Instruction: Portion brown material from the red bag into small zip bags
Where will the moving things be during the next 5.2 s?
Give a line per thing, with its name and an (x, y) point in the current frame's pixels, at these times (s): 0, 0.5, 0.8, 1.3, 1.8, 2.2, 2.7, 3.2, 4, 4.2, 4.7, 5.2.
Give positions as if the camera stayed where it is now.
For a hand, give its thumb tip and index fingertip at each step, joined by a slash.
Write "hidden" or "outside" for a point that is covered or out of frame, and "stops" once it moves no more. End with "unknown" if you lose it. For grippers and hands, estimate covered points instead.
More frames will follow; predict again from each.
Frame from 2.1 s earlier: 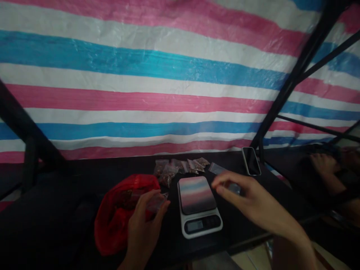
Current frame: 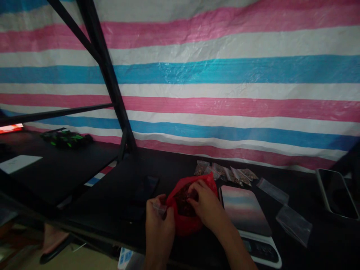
small clear zip bag: (160, 209) (163, 207) (155, 206) (167, 202) (177, 201) (175, 202) (169, 219) (153, 217) (154, 210) (152, 211) (146, 211) (146, 213)
small clear measuring cup: (193, 196) (192, 198) (193, 203) (189, 189) (185, 191) (179, 193) (186, 193) (192, 193) (191, 208) (190, 210) (191, 206) (192, 203)
red plastic bag: (190, 204) (188, 204) (183, 205) (186, 204) (186, 204) (186, 204) (186, 204) (183, 207) (183, 209) (182, 213) (177, 216) (177, 217)
left hand: (172, 202)/(164, 200) (177, 202)/(167, 201) (170, 199)/(158, 201) (176, 200)/(164, 186) (182, 199)/(175, 187) (182, 199)/(171, 185) (179, 207)/(162, 207) (168, 212)/(153, 204) (169, 204)/(154, 196) (167, 204)/(152, 197) (162, 202)/(147, 198) (162, 204)/(147, 199)
right hand: (191, 200)/(188, 196) (187, 204)/(183, 200) (185, 209)/(182, 207) (191, 187)/(190, 186) (190, 197)/(184, 189) (185, 196)/(175, 189) (196, 217)/(182, 217) (195, 199)/(190, 192) (191, 219)/(185, 213) (185, 219)/(181, 216) (178, 214)/(176, 211) (178, 213)/(175, 210)

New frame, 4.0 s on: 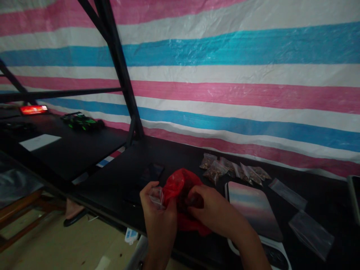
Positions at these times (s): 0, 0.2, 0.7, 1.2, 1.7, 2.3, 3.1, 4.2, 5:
small clear zip bag: (156, 197) (154, 198) (148, 197) (148, 198) (149, 194) (188, 202) (187, 200) (193, 217) (175, 200)
small clear measuring cup: (194, 200) (193, 201) (194, 198) (196, 195) (197, 193) (208, 184) (192, 188) (202, 185) (195, 192)
red plastic bag: (186, 200) (185, 204) (179, 207) (179, 208) (187, 200) (192, 196) stops
left hand: (172, 193)/(157, 184) (170, 192)/(155, 184) (165, 190)/(150, 184) (165, 192)/(150, 185) (166, 188)/(149, 178) (196, 199)/(190, 191) (196, 203)/(188, 184) (197, 206)/(193, 198) (185, 193)/(175, 184)
right hand: (194, 210)/(188, 204) (187, 210)/(183, 207) (180, 204)/(178, 201) (181, 203)/(177, 200) (198, 194)/(196, 192) (211, 185)/(209, 181) (195, 199)/(184, 185) (207, 192)/(198, 184) (200, 196)/(197, 183)

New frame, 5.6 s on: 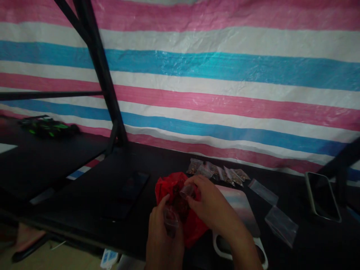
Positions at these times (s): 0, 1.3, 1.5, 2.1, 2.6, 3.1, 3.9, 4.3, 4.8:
small clear zip bag: (171, 221) (155, 223) (156, 226) (162, 224) (146, 212) (158, 208) (150, 206) (143, 206) (140, 206)
small clear measuring cup: (187, 191) (194, 191) (194, 196) (190, 199) (179, 210) (176, 193) (178, 185) (176, 191) (172, 196)
red plastic bag: (181, 207) (182, 210) (181, 212) (178, 212) (172, 218) (174, 213) (174, 213) (169, 215) (169, 215)
left hand: (175, 211)/(168, 196) (168, 215)/(158, 199) (164, 215)/(161, 201) (163, 212)/(170, 199) (159, 205)/(152, 194) (169, 199)/(157, 191) (162, 200)/(152, 194) (154, 207)/(145, 193) (152, 204)/(143, 193)
right hand: (193, 198)/(184, 192) (198, 200)/(189, 190) (198, 201)/(188, 194) (189, 206)/(183, 199) (179, 221)/(165, 211) (179, 196)/(177, 182) (179, 194)/(172, 178) (176, 196)/(173, 185) (169, 200)/(167, 195)

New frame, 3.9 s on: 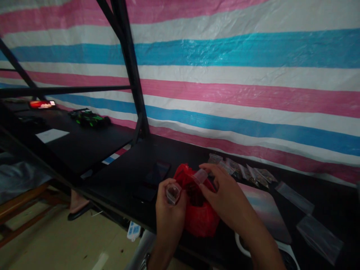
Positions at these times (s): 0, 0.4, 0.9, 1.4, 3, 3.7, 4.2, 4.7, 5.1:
small clear zip bag: (173, 194) (166, 192) (164, 192) (167, 193) (180, 190) (219, 178) (227, 179) (249, 201) (249, 201)
small clear measuring cup: (200, 177) (196, 183) (193, 187) (196, 188) hidden (208, 192) stops
left hand: (185, 189)/(175, 182) (177, 195)/(169, 181) (176, 192)/(167, 181) (179, 193)/(172, 181) unknown
right hand: (201, 185)/(195, 169) (197, 187)/(193, 177) (191, 191)/(188, 185) (190, 191)/(188, 187) (189, 189)/(188, 193) (234, 173)/(229, 177) (242, 172)/(239, 177) (275, 187)/(268, 190) (276, 188)/(268, 190)

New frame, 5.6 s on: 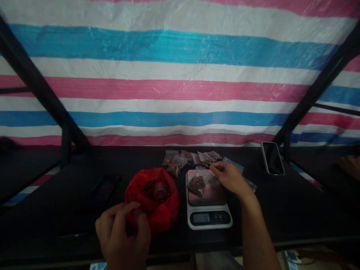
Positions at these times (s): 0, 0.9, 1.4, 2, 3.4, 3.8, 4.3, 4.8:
small clear zip bag: (199, 184) (119, 216) (130, 205) (119, 207) (141, 201) (138, 202) (128, 205) (152, 185)
small clear measuring cup: (160, 191) (160, 191) (161, 192) (170, 186) (147, 187) (136, 193) hidden hidden
red plastic bag: (152, 200) (152, 200) (150, 206) (149, 207) (136, 202) stops
left hand: (138, 208)/(141, 207) (135, 203)/(126, 199) (141, 200)/(133, 205) (135, 202)/(127, 197) (148, 196)/(144, 193) (146, 200)/(142, 191) (136, 196)/(128, 189) (157, 206)/(134, 179)
right hand: (210, 166)/(207, 169) (141, 195)/(132, 194) (161, 194)/(158, 192) (165, 191)/(166, 188) (149, 183)/(151, 182) (135, 201)/(129, 194) (152, 186)/(153, 187) (164, 168)/(165, 173)

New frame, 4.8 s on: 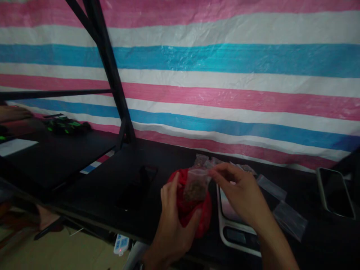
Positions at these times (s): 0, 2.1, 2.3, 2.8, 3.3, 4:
small clear zip bag: (196, 185) (233, 191) (236, 188) (228, 180) (226, 181) (219, 179)
left hand: (193, 206)/(178, 175) (221, 209)/(212, 190) (229, 176)/(225, 176) (222, 168)/(220, 174) (222, 170)/(221, 176) (216, 170)/(216, 174)
right hand: (209, 171)/(208, 176) (243, 176)/(242, 182) (246, 170)/(243, 173) (238, 171)/(240, 165) (234, 169)/(237, 162) (223, 167)/(226, 162)

